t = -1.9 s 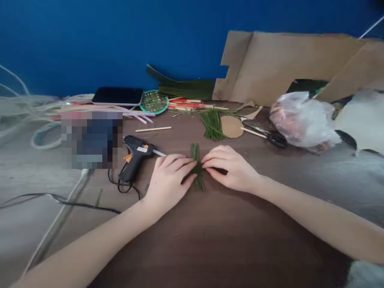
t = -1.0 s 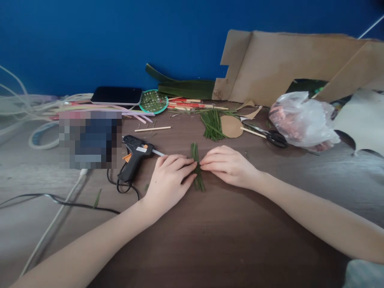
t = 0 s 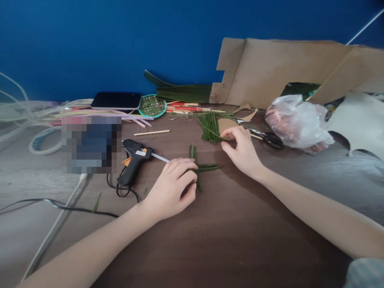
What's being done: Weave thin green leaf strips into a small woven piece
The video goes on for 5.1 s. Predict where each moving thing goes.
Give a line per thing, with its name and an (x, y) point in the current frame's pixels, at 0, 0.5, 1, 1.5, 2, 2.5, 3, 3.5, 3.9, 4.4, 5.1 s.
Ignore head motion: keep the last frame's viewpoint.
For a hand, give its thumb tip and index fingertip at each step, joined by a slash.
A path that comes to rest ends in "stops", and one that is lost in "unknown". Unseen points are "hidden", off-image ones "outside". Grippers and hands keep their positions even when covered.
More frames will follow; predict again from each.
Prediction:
cross-shaped woven green leaf piece: (196, 169) (198, 164) (199, 162) (203, 167) (203, 169) stops
single thin green leaf strip: hidden (211, 132) (211, 126) (209, 133) (201, 141) (200, 144) (199, 144) (200, 142) stops
left hand: (192, 182)/(195, 184) (197, 190)/(202, 188) (193, 179)/(196, 175) (196, 188)/(202, 186) (197, 187)/(202, 180) (193, 179)/(195, 177) (168, 165)/(184, 160) (194, 160)/(190, 152) (195, 166)/(191, 153) (195, 165)/(196, 149) (196, 165)/(200, 151)
right hand: (226, 143)/(223, 139) (224, 144)/(217, 142) (227, 137)/(220, 138) (222, 141)/(215, 142) (217, 145)/(217, 148) (215, 148)/(215, 151) (215, 148)/(215, 150) (216, 146)/(216, 149) (216, 145)/(217, 148) (215, 146)/(214, 148) (217, 144)/(216, 147)

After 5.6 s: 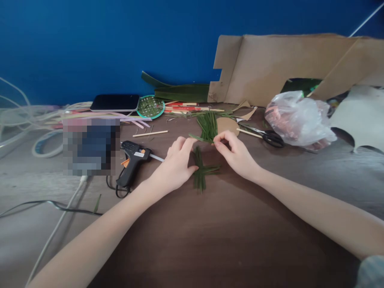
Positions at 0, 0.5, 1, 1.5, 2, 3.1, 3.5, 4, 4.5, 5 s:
single thin green leaf strip: (201, 139) (202, 138) (201, 159) (200, 158) (199, 159) (199, 164) (199, 165) (202, 165) hidden hidden
left hand: (193, 165)/(198, 146) (192, 166)/(201, 153) (193, 166)/(203, 154) (193, 167)/(201, 152) (193, 167)/(202, 147) (197, 171)/(193, 165) (197, 172)/(192, 168) (199, 173)/(197, 167) (195, 173)/(198, 167) (198, 172)/(201, 168)
right hand: (216, 143)/(217, 146) (217, 141)/(219, 145) (211, 156)/(214, 160) (211, 159)/(213, 160) (208, 160)/(201, 161) (204, 168)/(202, 167) (204, 171)/(203, 171) (209, 163)/(205, 165) (210, 154)/(223, 162) (208, 156)/(219, 162)

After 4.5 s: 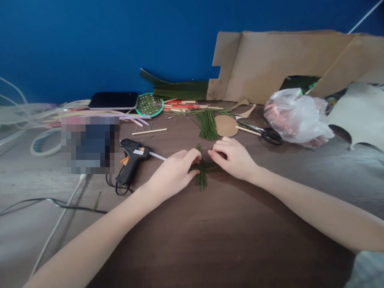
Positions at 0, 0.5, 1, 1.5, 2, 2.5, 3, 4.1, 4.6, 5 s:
left hand: (194, 170)/(197, 164) (197, 170)/(200, 166) (200, 169)/(203, 163) (199, 172)/(198, 174) (199, 171)/(197, 174) (199, 170)/(198, 174) (200, 170)/(199, 174) (199, 170)/(198, 174) (197, 171)/(199, 173) (195, 169)/(201, 170)
right hand: (208, 152)/(222, 159) (207, 153)/(218, 159) (206, 146)/(205, 155) (208, 153)/(194, 146) (210, 152)/(201, 148) (209, 148)/(202, 148) (204, 149)/(206, 152) (201, 156)/(200, 157) (201, 155)/(206, 158) (202, 159)/(206, 162)

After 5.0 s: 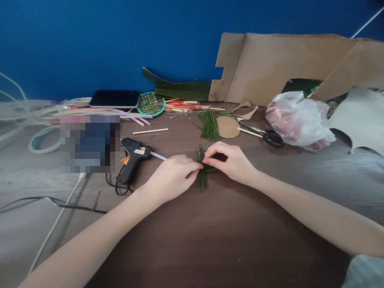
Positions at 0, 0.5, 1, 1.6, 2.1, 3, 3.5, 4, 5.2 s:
left hand: (196, 170)/(202, 171) (193, 166)/(200, 167) (194, 167)/(201, 154) (198, 167)/(202, 168) (201, 166)/(201, 168) (193, 166)/(203, 168) (197, 166)/(201, 165) (198, 168)/(203, 169) (196, 168)/(205, 165)
right hand: (203, 160)/(207, 163) (204, 160)/(207, 162) (205, 162)/(208, 163) (205, 166)/(209, 166) (204, 159)/(205, 158) (206, 161)/(206, 159) (208, 160)/(207, 156) (212, 151)/(209, 155) (210, 147)/(204, 153)

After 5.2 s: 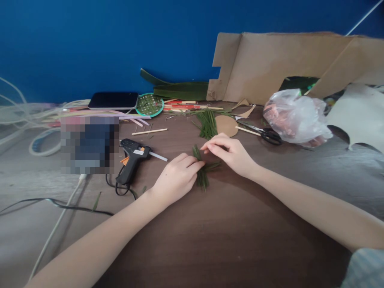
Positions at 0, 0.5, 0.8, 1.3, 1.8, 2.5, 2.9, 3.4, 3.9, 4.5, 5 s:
right hand: (208, 146)/(202, 153) (204, 155)/(194, 149) (206, 154)/(194, 144) (208, 152)/(197, 149) (207, 153)/(200, 153) (209, 155)/(200, 154) (210, 154)/(197, 140) (211, 154)/(196, 144) (212, 153)/(197, 144) (209, 150)/(198, 143) (203, 158)/(203, 149)

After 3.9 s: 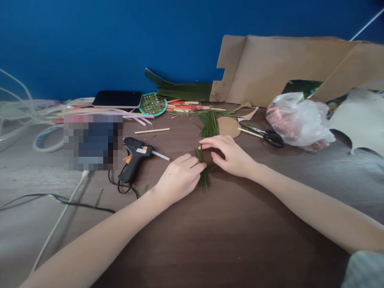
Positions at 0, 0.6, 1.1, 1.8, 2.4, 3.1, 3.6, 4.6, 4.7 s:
left hand: (199, 168)/(205, 167) (199, 169)/(205, 168) (198, 168)/(205, 168) (198, 167)/(206, 165) (193, 167)/(205, 162) (202, 168)/(203, 169) (200, 162)/(201, 165) (196, 164)/(204, 158) (199, 167)/(205, 160)
right hand: (214, 153)/(200, 144) (211, 150)/(201, 143) (205, 158)/(205, 150) (209, 159)/(210, 155) (214, 154)/(211, 151) (209, 156)/(207, 159) (209, 160)/(208, 160) (207, 159)/(207, 153) (207, 158)/(205, 148)

